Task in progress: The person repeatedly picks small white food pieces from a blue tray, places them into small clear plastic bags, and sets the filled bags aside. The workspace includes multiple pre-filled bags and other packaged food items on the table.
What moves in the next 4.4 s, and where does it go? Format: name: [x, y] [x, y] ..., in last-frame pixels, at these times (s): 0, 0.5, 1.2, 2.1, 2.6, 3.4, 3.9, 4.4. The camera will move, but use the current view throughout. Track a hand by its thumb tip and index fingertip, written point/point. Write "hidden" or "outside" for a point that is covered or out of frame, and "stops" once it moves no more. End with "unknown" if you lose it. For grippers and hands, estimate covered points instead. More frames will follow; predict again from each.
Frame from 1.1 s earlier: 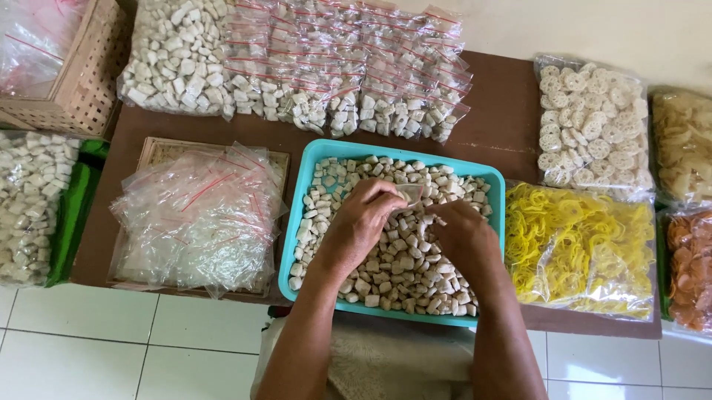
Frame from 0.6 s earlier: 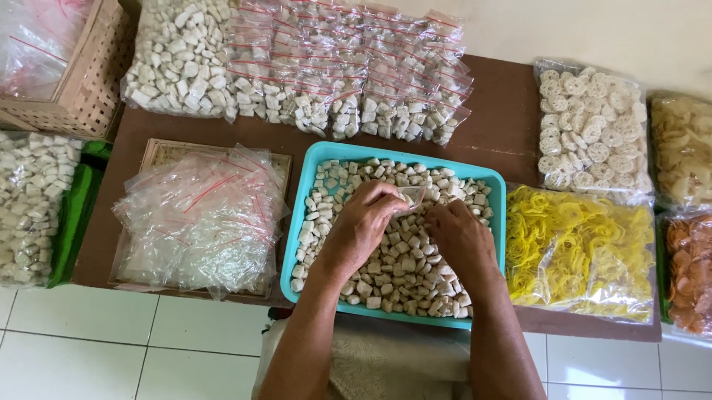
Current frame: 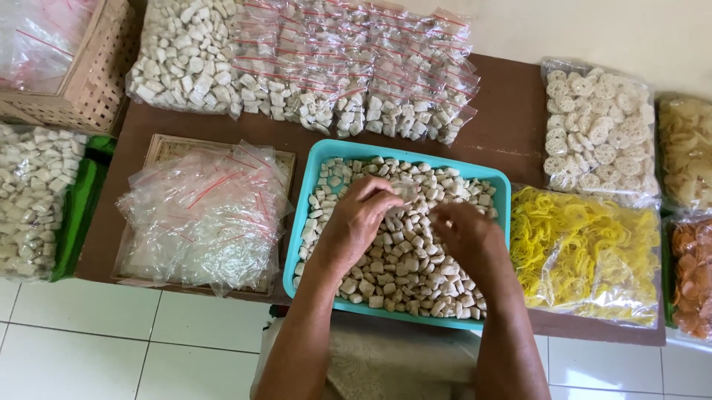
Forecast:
small clear zip bag: [405, 192] [410, 197] [396, 185] [401, 189] [403, 199] [410, 202] [420, 209] [408, 202]
left hand: [388, 206]/[400, 204] [392, 210]/[406, 206] [380, 203]/[393, 198] [385, 205]/[396, 201] [388, 207]/[399, 205] [393, 208]/[404, 207] [402, 206]/[408, 200] [415, 220]/[406, 195]
right hand: [433, 226]/[434, 216] [445, 199]/[443, 189] [399, 225]/[400, 218] [405, 224]/[408, 216] [435, 197]/[431, 186] [420, 198]/[420, 187] [408, 240]/[411, 202] [405, 233]/[423, 198]

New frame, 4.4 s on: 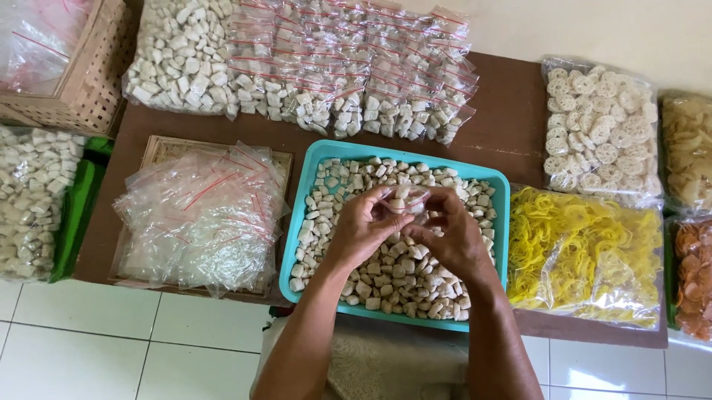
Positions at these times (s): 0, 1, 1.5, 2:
small clear zip bag: [405, 203] [413, 226] [415, 219] [504, 98]
left hand: [412, 221]/[404, 196] [416, 218]/[417, 214] [418, 204]/[427, 197] [383, 184]/[388, 176]
right hand: [402, 234]/[420, 198] [421, 224]/[415, 213] [425, 212]/[428, 201] [534, 99]/[527, 108]

